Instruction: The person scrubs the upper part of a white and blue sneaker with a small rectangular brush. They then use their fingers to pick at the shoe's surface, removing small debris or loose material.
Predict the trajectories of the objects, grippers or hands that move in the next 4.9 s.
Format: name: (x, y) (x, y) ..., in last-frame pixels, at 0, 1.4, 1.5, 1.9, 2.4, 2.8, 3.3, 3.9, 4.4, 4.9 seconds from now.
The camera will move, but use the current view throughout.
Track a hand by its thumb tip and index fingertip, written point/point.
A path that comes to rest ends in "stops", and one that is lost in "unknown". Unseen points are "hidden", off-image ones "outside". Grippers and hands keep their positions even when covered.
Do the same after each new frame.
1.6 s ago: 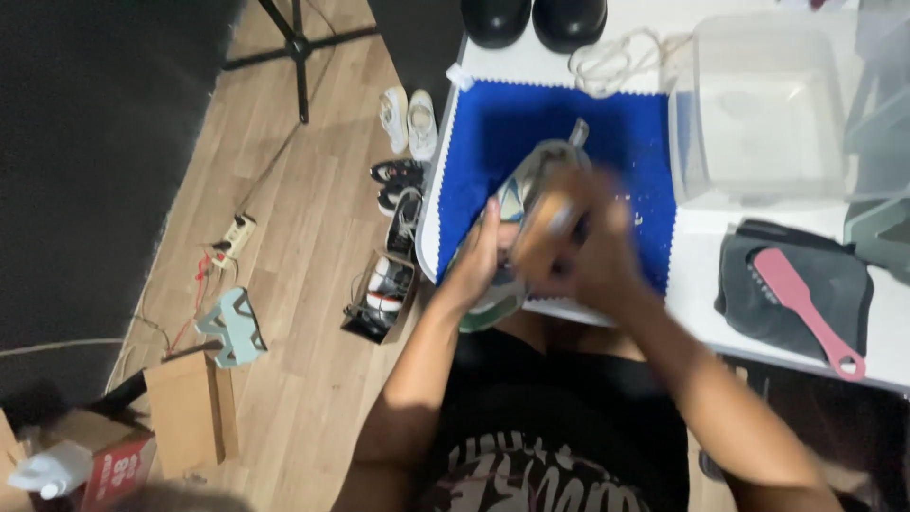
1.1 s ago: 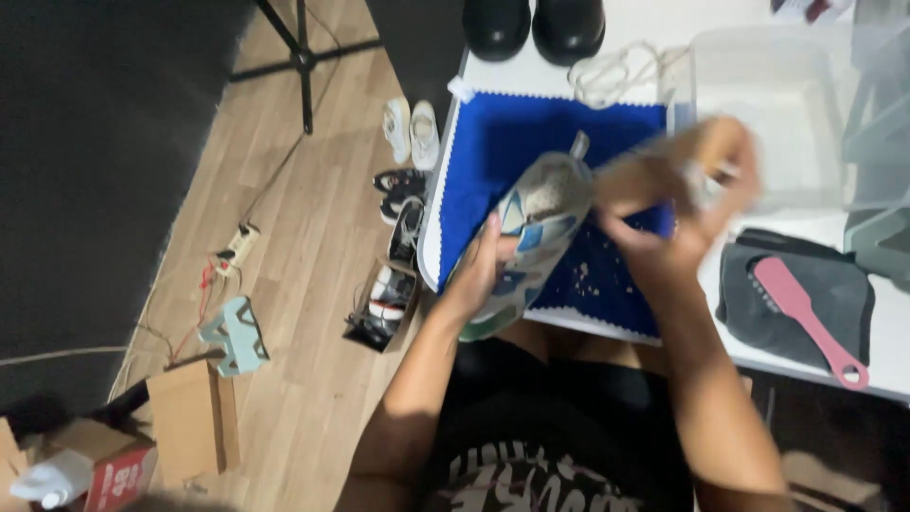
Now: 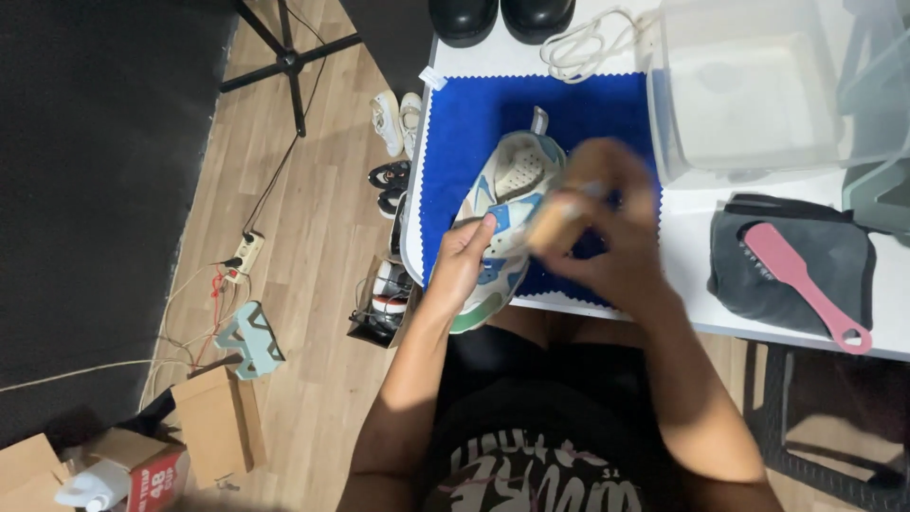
white and blue sneaker with green toe, unlaced: (503, 228) (501, 218) (501, 219) (500, 220) (502, 223) (502, 222) (500, 224) (500, 222) (483, 230) (485, 232)
rectangular wooden brush: (572, 206) (560, 229) (559, 229) (552, 239) (559, 234) (551, 243) (573, 226) (552, 240) (558, 295) (545, 299)
left hand: (490, 218)/(503, 241) (516, 194)/(523, 210) (516, 192)/(523, 209) (515, 191)/(522, 203) (515, 195)/(525, 207) (518, 197)/(525, 211) (514, 197)/(521, 213) (513, 192)/(518, 214) (528, 213)/(520, 207) (532, 204)/(510, 223)
right hand: (533, 253)/(559, 194) (534, 268)/(537, 201) (533, 269)/(536, 203) (531, 280)/(525, 217) (535, 270)/(535, 200) (532, 287)/(522, 219) (546, 263)/(546, 193) (532, 280)/(515, 212) (535, 335)/(561, 251) (521, 336)/(545, 253)

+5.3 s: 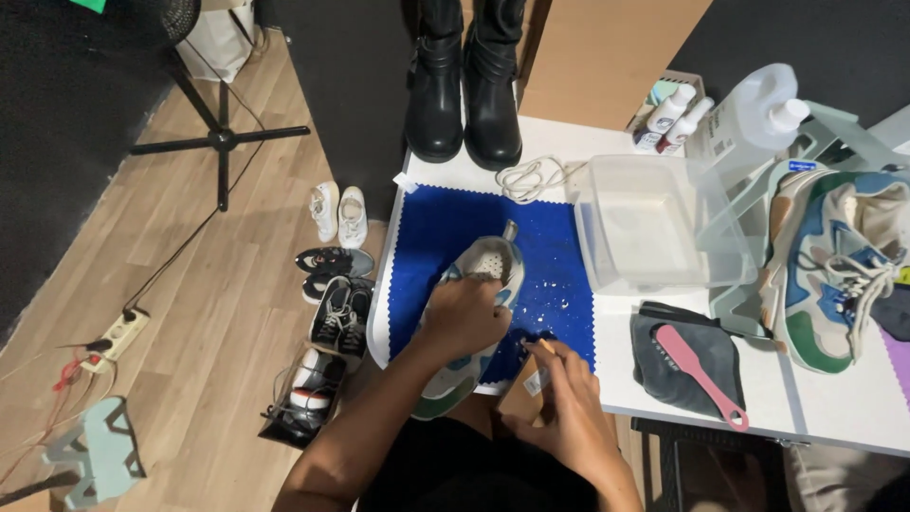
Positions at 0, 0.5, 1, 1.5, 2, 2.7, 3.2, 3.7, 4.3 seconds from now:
white and blue sneaker with green toe, unlaced: (468, 323) (467, 321) (470, 320) (472, 323) (470, 320) (469, 317) (473, 318) (480, 318) (481, 288)
rectangular wooden brush: (530, 385) (532, 387) (538, 390) (557, 381) (572, 327) (496, 324) (575, 331) (553, 345) (574, 363)
left hand: (503, 306)/(496, 295) (507, 302)/(492, 301) (500, 309)/(487, 312) (503, 298)/(487, 308) (488, 299)/(492, 300) (479, 296)/(484, 320) (490, 315)/(465, 342) (497, 357)/(493, 343) (489, 291)/(471, 285)
right hand: (505, 422)/(526, 345) (505, 424)/(527, 346) (511, 426)/(535, 350) (526, 419)/(562, 346) (539, 355)/(580, 307) (465, 363)/(482, 316) (539, 350)/(586, 318) (519, 369)/(561, 330) (559, 389)/(586, 345)

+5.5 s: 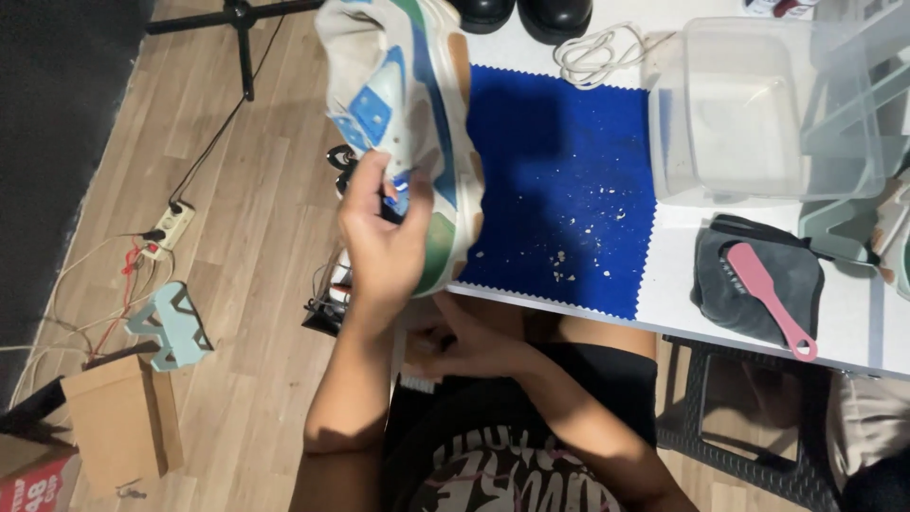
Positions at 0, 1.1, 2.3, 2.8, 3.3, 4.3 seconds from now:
white and blue sneaker with green toe, unlaced: (409, 135) (562, 201) stops
rectangular wooden brush: (424, 358) (640, 295) (605, 271) (682, 271) stops
left hand: (417, 174)/(402, 190) (569, 222)/(569, 234) (566, 225)/(577, 228) (571, 244)/(582, 231) (572, 249)/(582, 212) (576, 250)/(582, 216)
right hand: (419, 370)/(421, 278) (636, 329)/(680, 262) (575, 302)/(614, 241) (659, 310)/(674, 263) (597, 255)/(596, 248) (581, 228)/(586, 237)

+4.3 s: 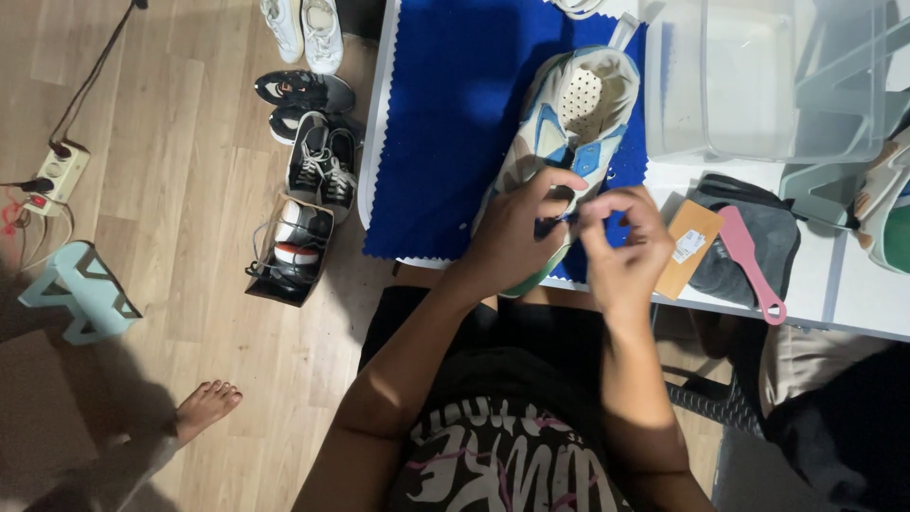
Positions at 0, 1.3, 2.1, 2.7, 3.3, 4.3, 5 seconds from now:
left hand: (574, 228)/(584, 189) (571, 224)/(586, 194) (576, 226)/(586, 183) (574, 225)/(589, 188) (578, 218)/(584, 179) (577, 212)/(580, 180) (573, 208)/(572, 177)
right hand: (580, 200)/(586, 212) (565, 208)/(571, 213) (614, 200)/(620, 218) (582, 194)/(582, 202) (632, 196)/(632, 203) (592, 192)/(604, 185) (603, 183)/(602, 186)

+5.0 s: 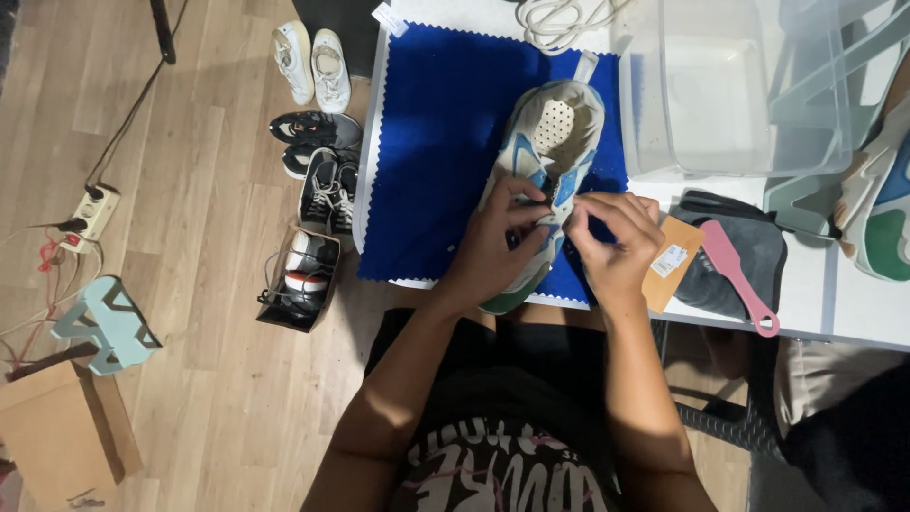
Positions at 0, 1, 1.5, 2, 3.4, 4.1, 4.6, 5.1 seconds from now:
left hand: (546, 225)/(543, 196) (555, 222)/(564, 205) (552, 224)/(566, 208) (554, 227)/(570, 216) (573, 207)/(559, 204) (572, 215)/(570, 214) (564, 218)/(568, 208) (556, 224)/(571, 207)
right hand: (573, 201)/(572, 203) (558, 209)/(562, 209) (562, 203)/(563, 211) (568, 207)/(567, 216) (566, 200)/(570, 204) (587, 203)/(583, 208) (581, 222)/(587, 231) (562, 207)/(576, 209)

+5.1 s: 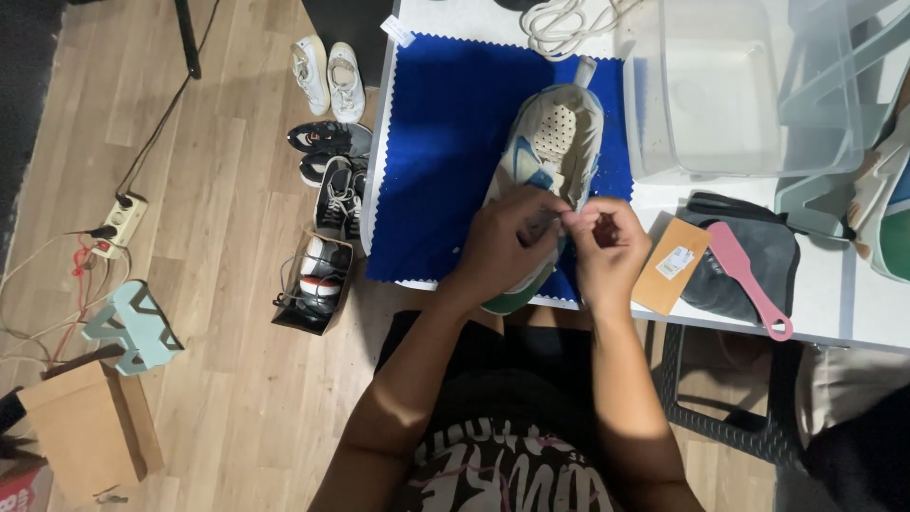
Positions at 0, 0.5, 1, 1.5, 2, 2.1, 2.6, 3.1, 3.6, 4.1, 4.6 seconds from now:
rectangular wooden brush: (670, 266) (655, 263) (624, 244) (574, 197) (610, 187) (583, 188) (792, 159) (641, 263) (686, 257) (575, 224) (612, 231)
left hand: (557, 224)/(572, 208) (562, 215)/(568, 202) (554, 215)/(565, 193) (546, 208)/(563, 190) (550, 211)/(565, 187) (546, 210)/(564, 202) (543, 211)/(556, 183) (540, 205)/(523, 223) (538, 248)/(550, 213) (546, 250)/(555, 209) (542, 219)/(548, 208)
right hand: (564, 208)/(578, 210) (603, 300)/(650, 230) (587, 303)/(607, 223) (555, 251)/(559, 177) (574, 252)/(604, 160) (560, 244)/(574, 173) (724, 150)/(847, 109) (604, 292)/(639, 238) (636, 276)/(706, 231) (530, 246)/(592, 196) (570, 249)/(637, 209)

